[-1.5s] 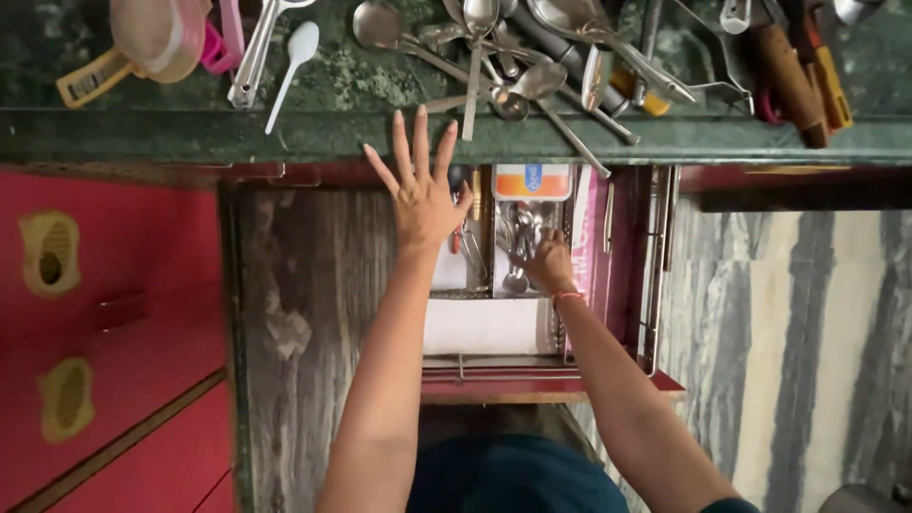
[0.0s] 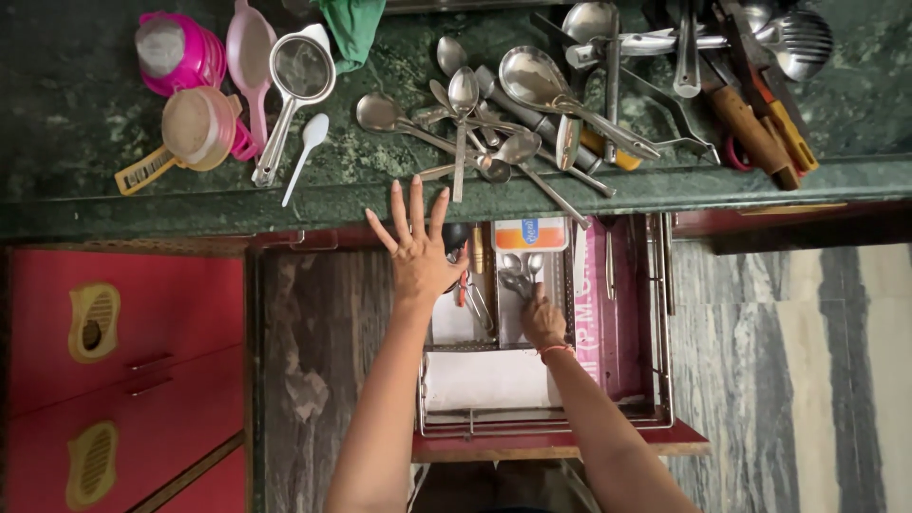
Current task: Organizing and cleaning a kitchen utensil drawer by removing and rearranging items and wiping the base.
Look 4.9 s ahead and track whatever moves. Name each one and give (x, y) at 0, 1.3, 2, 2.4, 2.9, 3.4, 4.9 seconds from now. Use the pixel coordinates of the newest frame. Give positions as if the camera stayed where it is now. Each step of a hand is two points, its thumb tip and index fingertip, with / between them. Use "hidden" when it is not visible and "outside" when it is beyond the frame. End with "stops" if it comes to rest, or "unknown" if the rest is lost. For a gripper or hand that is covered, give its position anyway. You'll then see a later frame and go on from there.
bunch of small steel spoons: (522, 276) (462, 95) (454, 73) stops
small steel bowl: hidden (441, 276) (441, 276) (441, 276) (445, 278) (384, 220) (338, 161)
bunch of black ladle, orange and wooden whisks: (465, 256) (465, 256) (465, 256) (465, 256) (465, 256) (465, 256) (474, 240)
left hand: (467, 247)/(442, 187) (449, 273)/(437, 180) (363, 280)/(353, 220) (367, 268)/(352, 203) (383, 276)/(362, 197) (380, 287)/(357, 201) (382, 279)/(364, 198)
right hand: (529, 298)/(537, 294) (484, 151)/(498, 103) (459, 287)/(457, 267) (459, 296)/(455, 256) (446, 298)/(444, 263) (393, 246)/(397, 171) (479, 254)/(495, 245)

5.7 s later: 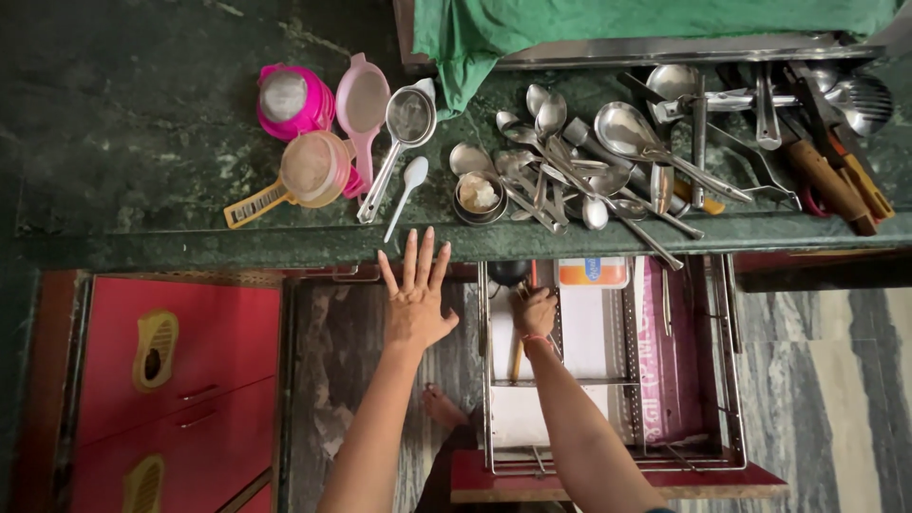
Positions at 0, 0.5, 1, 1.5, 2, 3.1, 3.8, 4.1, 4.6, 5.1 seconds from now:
bunch of black ladle, orange and wooden whisks: (519, 285) (537, 295) (574, 365) (547, 174) stops
small steel grater: hidden hidden (510, 283) (510, 283) (510, 283) (517, 279) (513, 292) (579, 294) (584, 140) (565, 143)
left hand: (457, 315)/(446, 241) (458, 318)/(446, 242) (457, 326)/(445, 243) (457, 330)/(442, 249) (451, 318)/(449, 251) (498, 295)/(494, 244) (499, 303)/(493, 243) (491, 311)/(493, 251) (487, 327)/(491, 260) (579, 316)/(586, 266)
right hand: (515, 287)/(538, 290) (528, 314)/(541, 315) (606, 410)/(607, 379) (576, 222)/(603, 195) (566, 215)/(573, 170) (517, 311)/(523, 308) (527, 340)/(533, 331) (619, 357)/(618, 344) (615, 213)/(640, 174) (616, 321)/(615, 313)

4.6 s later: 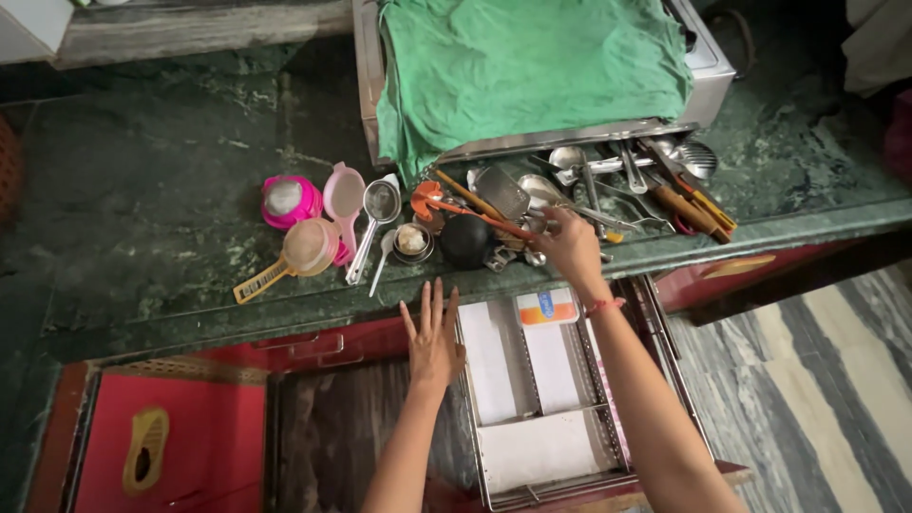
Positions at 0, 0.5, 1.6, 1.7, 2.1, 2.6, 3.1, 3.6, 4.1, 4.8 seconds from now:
white and orange plastic box: (547, 308) (547, 308) (524, 310) (529, 313) (538, 310) (562, 333) (650, 356) (714, 243) (730, 215) (731, 192)
white and orange printed lid: (547, 304) (547, 304) (527, 304) (532, 307) (544, 302) (578, 322) (681, 355) (825, 199) (790, 156) outside
bunch of plastic cutlery and small tools: hidden hidden hidden hidden hidden hidden hidden (722, 244) (741, 213) (739, 186)
left hand: (457, 346)/(452, 289) (530, 328)/(525, 285) (524, 314)/(507, 268) (525, 315)/(507, 268) (524, 318)/(506, 270) (537, 340)/(498, 316) (585, 326)/(597, 335) (669, 230)/(659, 233) (684, 213)/(681, 219) (663, 206)/(658, 210)
right hand: (533, 238)/(544, 210) (570, 342)/(568, 337) (530, 310)/(527, 313) (526, 310)/(530, 317) (541, 305)/(540, 307) (590, 349)/(575, 342) (704, 352)/(679, 353) (834, 215)/(813, 211) (768, 203)/(752, 205) (798, 178)/(767, 181)

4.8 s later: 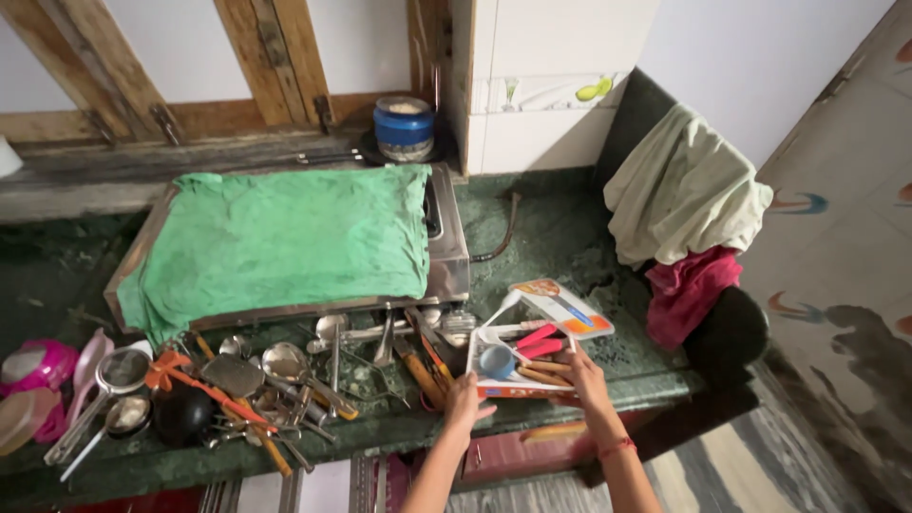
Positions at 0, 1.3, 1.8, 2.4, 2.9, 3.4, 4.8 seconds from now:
white and orange plastic box: (523, 362) (535, 335) (536, 315) (587, 311) (618, 300) stops
bunch of plastic cutlery and small tools: (523, 358) (507, 309) (513, 369) (511, 326) (526, 332) stops
bunch of steel tongs and measuring ladle: hidden hidden hidden hidden hidden (402, 470) (429, 470)
left hand: (471, 372)/(479, 374) (520, 333)/(502, 315) (520, 329)/(504, 308) (529, 380)/(525, 359) (515, 384)/(513, 370) outside outside
right hand: (574, 352)/(556, 351) (566, 330)/(579, 323) (562, 325)/(567, 309) (590, 331)/(585, 307) (567, 358)/(563, 332) outside (415, 497)/(451, 466)

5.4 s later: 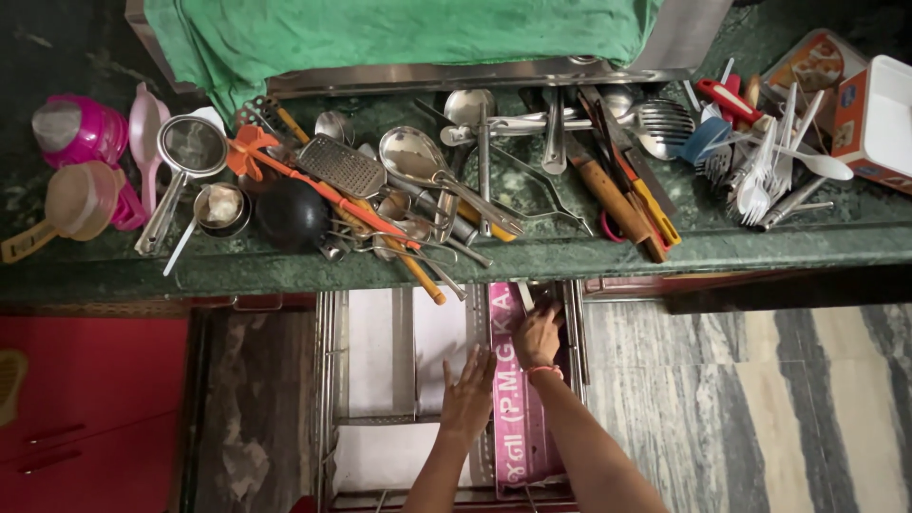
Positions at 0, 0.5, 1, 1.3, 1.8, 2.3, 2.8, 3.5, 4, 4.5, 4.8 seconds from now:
bunch of steel tongs and measuring ladle: (530, 299) (535, 298) (533, 302) (535, 293) (530, 302) (546, 341) (612, 351) (743, 132) (725, 92) stops
red-fronted wire utensil drawer: (450, 402) (450, 402) (450, 402) (450, 402) (450, 402) (450, 402) (450, 402) (450, 402) (450, 402) (458, 380) (459, 390)
left hand: (481, 389)/(493, 353) (487, 391)/(495, 359) (489, 412)/(495, 371) (480, 402)/(496, 365) (479, 406)/(494, 368) (487, 419)/(486, 382) (526, 401)/(526, 361) (651, 246)/(655, 205) (606, 303)/(613, 265) (411, 480)/(400, 447) (412, 496)/(405, 463)
right hand: (529, 311)/(544, 304) (537, 313)/(546, 304) (539, 316)/(546, 316) (544, 302)/(545, 310) (522, 327)/(534, 336) (563, 385)/(563, 390) (654, 441)/(644, 441) (714, 186)/(713, 195) (684, 240)/(716, 207) (482, 471)/(484, 457) (484, 487)/(497, 482)

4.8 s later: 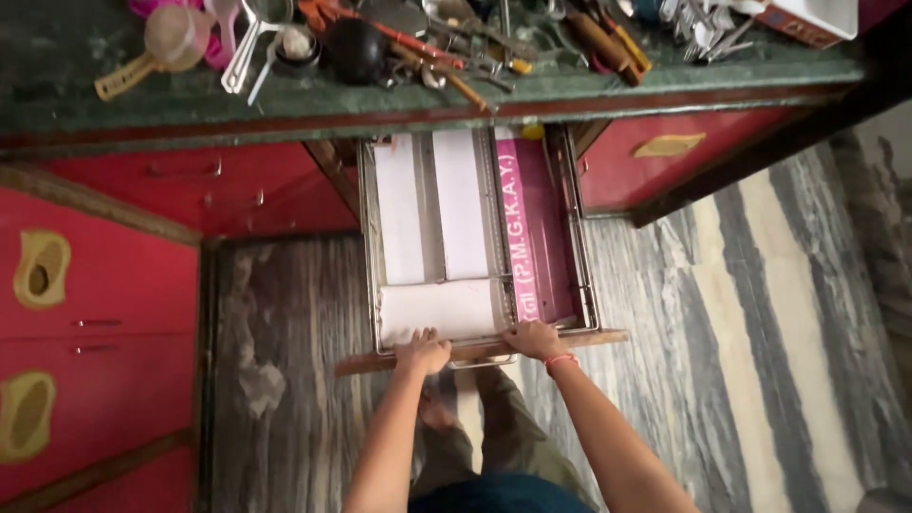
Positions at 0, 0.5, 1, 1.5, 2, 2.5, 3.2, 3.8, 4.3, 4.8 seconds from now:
small matchbox: (380, 140) (380, 140) (380, 140) (381, 154) (382, 167) (385, 151) (389, 125) (422, 19) stops
left hand: (443, 345)/(432, 328) (449, 357)/(441, 347) (441, 278)/(439, 276) (405, 198)/(401, 179) (398, 217)/(394, 202) (398, 210)/(394, 204) (397, 148)/(382, 118) (438, 83)/(428, 57) (395, 265)/(396, 265) (394, 282)/(383, 261)
right hand: (504, 333)/(512, 336) (506, 346)/(513, 346) (508, 286)/(507, 283) (429, 184)/(423, 174) (414, 189)/(402, 176) (416, 203)/(420, 205) (414, 132)/(413, 120) (477, 70)/(475, 57) (444, 236)/(440, 230) (424, 170)/(424, 153)

